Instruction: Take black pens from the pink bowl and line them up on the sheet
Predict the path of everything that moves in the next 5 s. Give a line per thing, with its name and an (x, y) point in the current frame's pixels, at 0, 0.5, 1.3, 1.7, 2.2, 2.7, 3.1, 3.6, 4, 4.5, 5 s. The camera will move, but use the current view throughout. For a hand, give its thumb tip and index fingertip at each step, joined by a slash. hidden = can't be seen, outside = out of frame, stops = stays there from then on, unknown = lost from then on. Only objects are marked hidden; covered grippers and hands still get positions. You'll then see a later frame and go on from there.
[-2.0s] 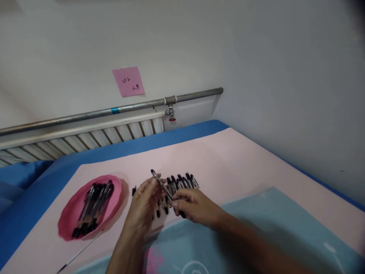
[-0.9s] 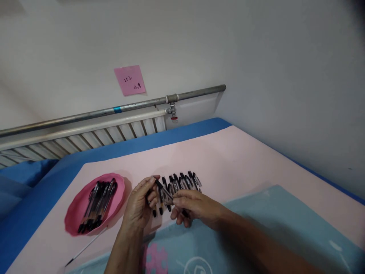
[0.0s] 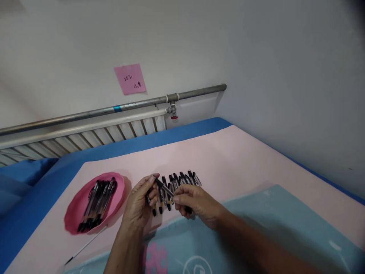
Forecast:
black pen with clear barrel: (173, 195) (172, 193) (175, 193) (199, 181) (201, 184) stops
black and clear pen cap: (147, 199) (145, 196) (128, 192) (131, 194) (164, 202) (163, 205) (171, 206) (173, 209) (167, 205) (168, 206) (175, 205)
thin black ink refill: hidden hidden (146, 182) (149, 184) (187, 199) (204, 178) (203, 179) stops
left hand: (155, 178)/(157, 175) (150, 176)/(151, 174) (133, 175)/(132, 177) (134, 176)/(132, 177) (171, 183)/(170, 184) (169, 191)/(170, 181) (176, 191)/(177, 180) (179, 196)/(180, 180) (173, 191)/(173, 182) (173, 192)/(174, 184) (179, 188)/(177, 180)
right hand: (174, 198)/(176, 200) (176, 199)/(179, 199) (181, 194)/(182, 197) (204, 181)/(203, 184) (186, 195)/(181, 197) (205, 178)/(203, 180) (186, 188)/(181, 188) (181, 201)/(174, 201) (212, 180)/(208, 183) (209, 181)/(209, 187) (178, 208)/(176, 206)

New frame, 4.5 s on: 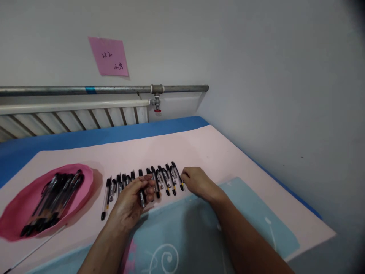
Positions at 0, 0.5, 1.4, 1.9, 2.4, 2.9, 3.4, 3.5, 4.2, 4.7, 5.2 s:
black pen with clear barrel: hidden hidden hidden (45, 192) (149, 181) (149, 189) (148, 194) (149, 194) (151, 191) stops
black and clear pen cap: (142, 198) (150, 196) (180, 171) stops
black and clear pen cap: hidden hidden hidden hidden (141, 163) (130, 171) (117, 181) stops
left hand: (148, 183)/(150, 176) (155, 179)/(154, 172) (43, 186)/(39, 183) (57, 189)/(56, 189) (145, 173)/(144, 171) (108, 167)/(107, 168) (133, 170)/(138, 169) (133, 170)/(136, 169) (131, 171)/(135, 168) stops
right hand: (185, 174)/(184, 179) (152, 200)/(151, 198) (180, 166)/(181, 172) (179, 167)/(180, 172) (153, 192)/(151, 198) (155, 196)/(154, 203) (154, 201)/(152, 207) (153, 202)/(154, 203) (152, 190)/(153, 196) (151, 190)/(153, 190) (152, 186)/(149, 195)

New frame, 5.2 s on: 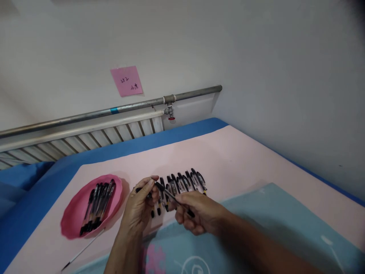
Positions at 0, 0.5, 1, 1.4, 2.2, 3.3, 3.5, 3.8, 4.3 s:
black pen with clear barrel: (174, 199) (176, 193) (206, 167) (204, 180) (208, 181) stops
black and clear pen cap: (142, 191) (129, 192) (128, 194) (142, 194) (154, 196) (174, 200) (175, 203) (180, 201) (209, 171)
thin black ink refill: hidden (149, 184) (148, 186) (165, 194) (211, 174) (208, 177) (208, 177) hidden hidden
left hand: (154, 180)/(156, 176) (132, 177)/(132, 177) (131, 179)/(132, 177) (150, 180)/(150, 179) (166, 185)/(164, 181) (185, 190)/(186, 191) (180, 192)/(182, 190) (180, 186)/(186, 187) (172, 182)/(172, 178)
right hand: (175, 195)/(173, 204) (180, 194)/(182, 200) (211, 169)/(207, 172) (211, 179)/(209, 181) (217, 178)/(213, 180) (210, 181)/(206, 181) (216, 178)/(213, 180) (207, 181)/(203, 183) (209, 174)/(209, 174)

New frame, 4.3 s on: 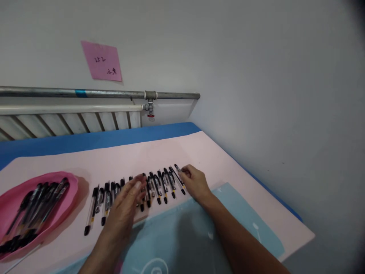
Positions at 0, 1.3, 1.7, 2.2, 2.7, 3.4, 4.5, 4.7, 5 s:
black pen with clear barrel: hidden (30, 191) (146, 191) (145, 212) (144, 212) (146, 207) (146, 204) (149, 198) (152, 201)
black and clear pen cap: hidden (41, 176) (144, 170) (92, 194) (103, 197) (119, 202) (108, 198) (104, 198) (118, 203)
left hand: (141, 182)/(142, 176) (55, 189)/(54, 190) (144, 184)/(144, 183) (102, 176)/(102, 176) (133, 182)/(137, 180) (129, 179)/(133, 179) (117, 177)/(118, 178) (114, 177)/(112, 179) (130, 183)/(130, 183)
right hand: (179, 173)/(179, 173) (177, 173)/(175, 175) (148, 203)/(146, 205) (148, 213)/(147, 220) (150, 212)/(145, 222) (150, 204)/(148, 205) (150, 207)/(153, 205) (152, 201)/(154, 201) (152, 202)/(154, 204)

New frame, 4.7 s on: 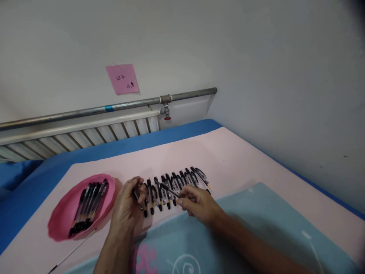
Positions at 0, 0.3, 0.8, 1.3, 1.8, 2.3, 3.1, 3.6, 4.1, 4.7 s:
black pen with clear barrel: (176, 195) (177, 198) (180, 200) (208, 175) stops
black and clear pen cap: (137, 196) (149, 201) (143, 196) (141, 196) (160, 203) (165, 203) (178, 215) (171, 212) (177, 211) (219, 166)
thin black ink refill: hidden hidden (164, 192) (159, 188) (184, 197) (208, 171) (211, 173) stops
left hand: (142, 178)/(141, 180) (157, 183)/(157, 183) (149, 180)/(148, 181) (145, 180)/(144, 183) (167, 186)/(164, 186) (171, 193)/(169, 184) (184, 203)/(184, 187) (175, 197)/(176, 186) (180, 194)/(179, 184) (173, 186)/(176, 181)
right hand: (178, 200)/(180, 200) (178, 201)/(180, 203) (183, 203)/(182, 206) (210, 176)/(208, 176) (203, 182)/(198, 185) (212, 177)/(207, 178) (185, 205)/(180, 206) (222, 177)/(217, 177) (203, 187)/(199, 187) (216, 165)/(216, 166)

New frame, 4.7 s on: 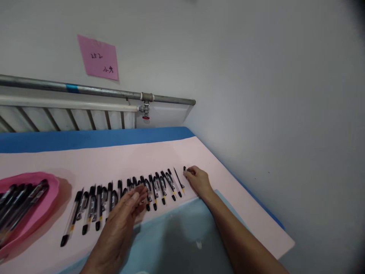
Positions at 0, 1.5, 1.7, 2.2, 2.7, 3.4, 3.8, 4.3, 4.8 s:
black pen with clear barrel: hidden hidden hidden outside (60, 181) (138, 215) (140, 211) (138, 213) (141, 210)
black and clear pen cap: (186, 172) (180, 181) stops
black and clear pen cap: hidden hidden hidden hidden (57, 165) (82, 191) (93, 199) (108, 209) (109, 209)
left hand: (137, 191)/(141, 186) (90, 181)/(92, 177) (80, 182)/(82, 176) (6, 209)/outside (62, 183)/(64, 176) (86, 179)/(85, 179) (123, 187)/(130, 183) (120, 186)/(124, 185) (120, 185)/(125, 184)
right hand: (184, 170)/(184, 172) (181, 176)/(178, 179) (183, 177)/(179, 179) (180, 178)/(179, 178) (172, 179)/(170, 180) (143, 221)/(141, 228) (146, 216)/(139, 226) (142, 219)/(138, 225) (143, 215)/(143, 217)

